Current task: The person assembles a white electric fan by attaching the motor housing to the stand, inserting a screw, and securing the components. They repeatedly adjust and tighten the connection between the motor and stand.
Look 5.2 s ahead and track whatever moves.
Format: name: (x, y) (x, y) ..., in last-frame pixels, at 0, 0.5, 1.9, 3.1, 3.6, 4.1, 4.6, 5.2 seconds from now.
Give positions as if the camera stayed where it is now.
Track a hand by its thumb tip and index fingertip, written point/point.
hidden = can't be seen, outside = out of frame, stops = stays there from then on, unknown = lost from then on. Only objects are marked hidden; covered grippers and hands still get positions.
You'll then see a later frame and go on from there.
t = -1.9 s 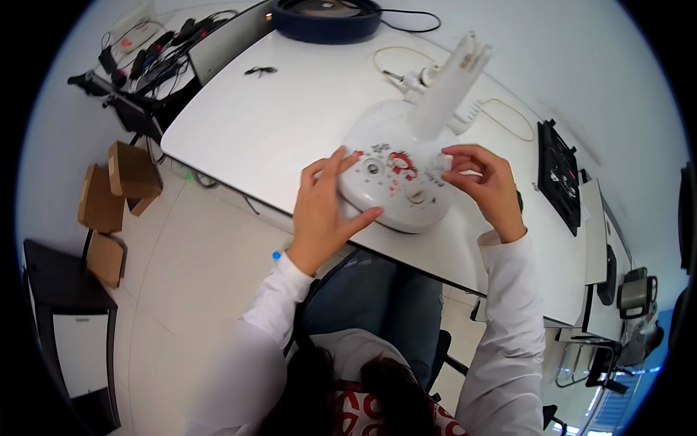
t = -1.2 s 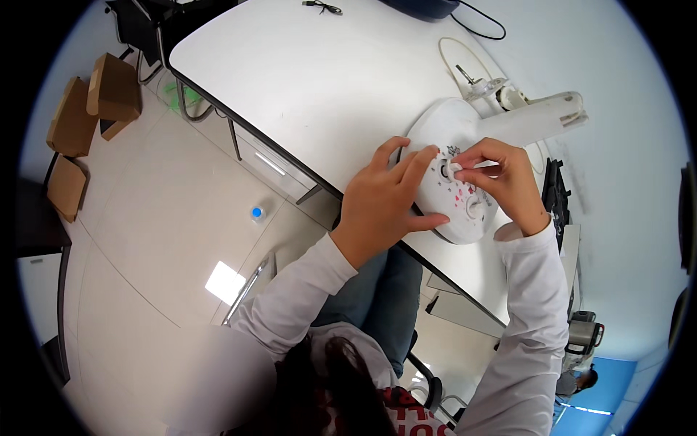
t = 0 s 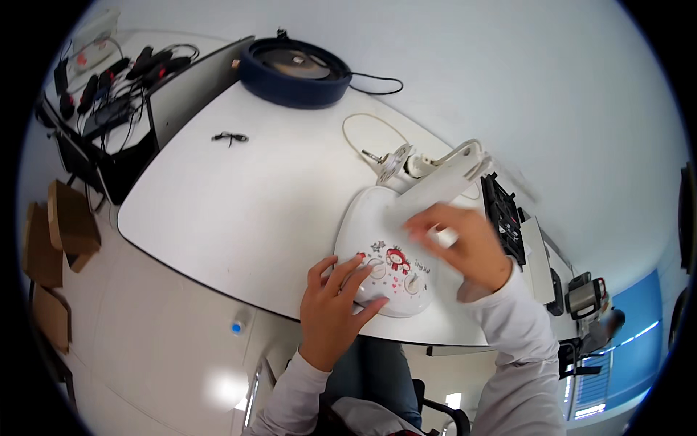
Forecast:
white fan stand with cartoon base: (397, 227) (397, 227) (397, 227) (390, 233) (404, 240) (411, 246) (406, 244) (399, 239)
white fan motor housing: (414, 166) (420, 181) (565, 147) (579, 132) (571, 139) (573, 143) (563, 143) (558, 140)
left hand: (377, 298)/(370, 270) (370, 293)/(368, 275) (361, 296)/(369, 289) (470, 181)/(456, 142) (478, 192)/(460, 152) (484, 194)/(467, 145) (472, 195)/(457, 157) (460, 196)/(443, 167)
right hand: (421, 237)/(415, 228) (451, 179)/(432, 195) (573, 160)/(572, 166) (558, 141)/(595, 141) (540, 153)/(595, 147) (543, 158)/(599, 145) (536, 163)/(589, 143) (532, 160)/(586, 140)

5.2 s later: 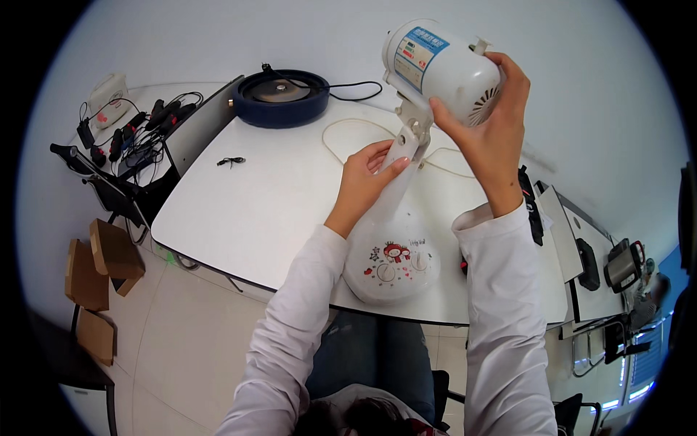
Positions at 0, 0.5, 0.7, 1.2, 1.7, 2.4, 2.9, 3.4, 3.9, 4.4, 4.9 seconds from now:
white fan stand with cartoon base: (386, 220) (385, 223) (380, 223) (386, 217) (383, 218) (387, 221) (373, 227) stops
white fan motor housing: (441, 72) (444, 76) (446, 72) (452, 77) (446, 82) (512, 74) (473, 59) (419, 49) (404, 45) (442, 72) (435, 81)
left hand: (407, 163)/(394, 143) (431, 128)/(422, 120) (424, 145)/(400, 114) (425, 148)/(400, 115) (422, 150)/(395, 113) (425, 149)/(420, 138) (397, 138)/(426, 153) (386, 139)/(422, 158) (384, 140)/(419, 160) (380, 144)/(420, 156) (381, 144)/(413, 149)
right hand: (441, 104)/(493, 59) (433, 106)/(492, 57) (447, 109)/(500, 66) (443, 119)/(511, 76) (412, 117)/(417, 110) (465, 93)/(459, 82) (438, 104)/(427, 89) (428, 109)/(399, 107) (418, 112)/(396, 111) (420, 131)/(403, 128) (414, 142)/(403, 137)

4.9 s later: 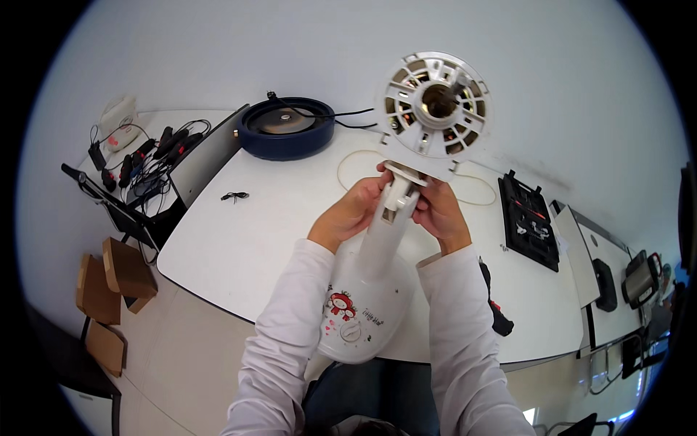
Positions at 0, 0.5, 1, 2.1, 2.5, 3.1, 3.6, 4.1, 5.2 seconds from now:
white fan stand with cartoon base: (374, 270) (393, 267) (405, 258) (418, 251) (419, 251) (426, 246) (429, 247) (414, 254) (419, 256)
white fan motor housing: (433, 110) (402, 113) (379, 103) (391, 102) (382, 104) (394, 103) (402, 102) (381, 115) (385, 117)
metal bolt with white wing head: hidden hidden hidden hidden hidden hidden hidden (539, 222) (518, 230)
left hand: (372, 188)/(413, 186) (372, 198)/(384, 167) (327, 208)/(362, 151) (315, 215)/(379, 151) (342, 208)/(346, 142) (335, 205)/(375, 142) (320, 209)/(393, 148) (323, 196)/(347, 150) (361, 217)/(391, 174)
right hand: (414, 179)/(402, 173) (409, 177)/(384, 167) (407, 196)/(379, 166) (408, 205)/(385, 170) (416, 194)/(387, 170) (419, 177)/(390, 163) (423, 176)/(393, 168) (425, 191)/(385, 166) (522, 234)/(518, 225)

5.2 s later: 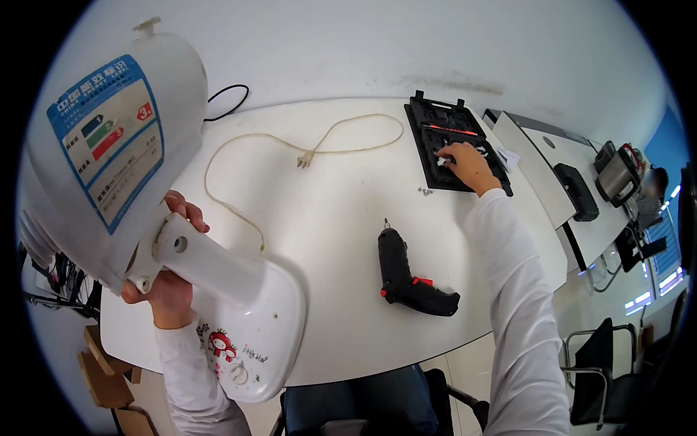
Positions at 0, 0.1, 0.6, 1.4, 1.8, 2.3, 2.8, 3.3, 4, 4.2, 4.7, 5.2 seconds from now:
white fan stand with cartoon base: (240, 289) (242, 287) (232, 292) (233, 301) (228, 296) (228, 301) (227, 298) (219, 300) (208, 323) (201, 327) stops
white fan motor housing: (109, 153) (111, 150) (117, 156) (99, 151) (103, 162) (94, 160) (107, 162) (119, 154) (148, 131) (152, 132) stops
metal bolt with white wing head: (443, 160) (445, 162) (387, 178) (205, 257) (199, 251) (194, 250) (196, 250) (198, 248) (225, 251) (222, 254) (230, 248) (230, 255)
left hand: (120, 295)/(172, 197) (122, 292)/(176, 195) (119, 310)/(180, 185) (111, 302)/(164, 186) (116, 310)/(175, 184) (112, 320)/(163, 190) (114, 297)/(173, 186) (122, 283)/(174, 189) (146, 264)/(178, 174) (147, 265)/(185, 173) (149, 264)/(191, 181) (153, 257)/(193, 180)
right hand: (449, 164)/(441, 154) (452, 166)/(445, 157) (401, 179)/(382, 166) (234, 272)/(218, 244) (239, 264)/(221, 235) (229, 265)/(211, 236) (216, 268)/(213, 233) (215, 255)/(202, 241) (232, 237)/(240, 247) (230, 235)/(233, 240) (258, 228)/(219, 225) (251, 244)/(221, 237)

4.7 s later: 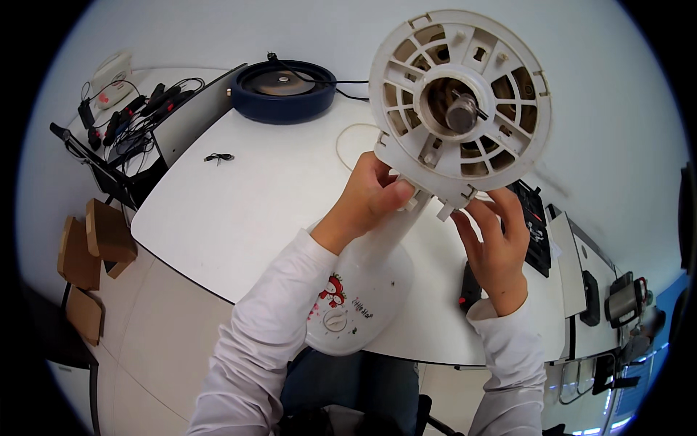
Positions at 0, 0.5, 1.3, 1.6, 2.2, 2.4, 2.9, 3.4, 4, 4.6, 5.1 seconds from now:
white fan stand with cartoon base: (368, 262) (369, 261) (367, 262) (366, 262) (361, 262) (362, 263) (362, 263) (360, 275) (360, 278) (351, 277) (341, 224)
white fan motor housing: (460, 105) (457, 106) (458, 106) (460, 105) (464, 109) (470, 109) (471, 109) (486, 116) (489, 116) (499, 116) (511, 137)
metal bolt with white wing head: (445, 211) (450, 216) (449, 214) (452, 208) (450, 203) (455, 202) (454, 195) hidden hidden hidden hidden
left hand: (411, 186)/(423, 148) (414, 183)/(423, 148) (418, 179)/(425, 147) (417, 183)/(425, 146) (416, 183)/(425, 142) (419, 186)/(429, 143) (428, 190)/(428, 149) (441, 205)/(432, 153) (448, 208)/(433, 156) (452, 216)/(433, 157) (444, 245)/(436, 169)
right hand: (461, 210)/(459, 194) (459, 217)/(458, 202) (457, 216)/(461, 191) (467, 187)/(439, 220) (452, 209)/(440, 224) (448, 227)/(472, 204) (457, 200)/(458, 190) (453, 216)/(449, 204) (469, 205)/(461, 195) (468, 218)/(475, 195) (492, 245)/(512, 218)

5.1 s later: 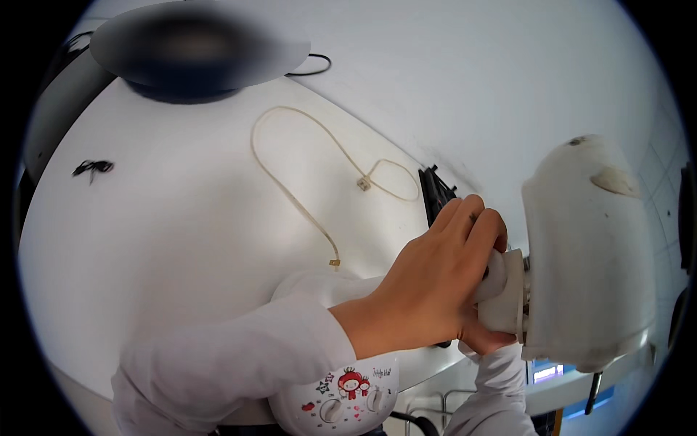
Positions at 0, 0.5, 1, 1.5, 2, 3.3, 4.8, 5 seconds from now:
white fan stand with cartoon base: (332, 296) (345, 291) (356, 288) (357, 288) (352, 288) (352, 288) (351, 298) (368, 350)
white fan motor housing: (588, 256) (581, 260) (581, 257) (585, 252) (582, 252) (585, 252) (582, 266) (544, 254)
left hand: (486, 323)/(489, 246) (487, 325)/(488, 242) (494, 328)/(486, 242) (498, 325)/(483, 243) (494, 328)/(487, 240) (498, 332)/(487, 239) (491, 335)/(484, 249) (475, 327)/(469, 249)
right hand: (468, 279)/(490, 256) (464, 289)/(485, 267) (464, 295)/(484, 274) (464, 300)/(483, 279) (466, 304)/(483, 282) (462, 301)/(476, 278) (458, 302)/(468, 280) (464, 310)/(470, 285)

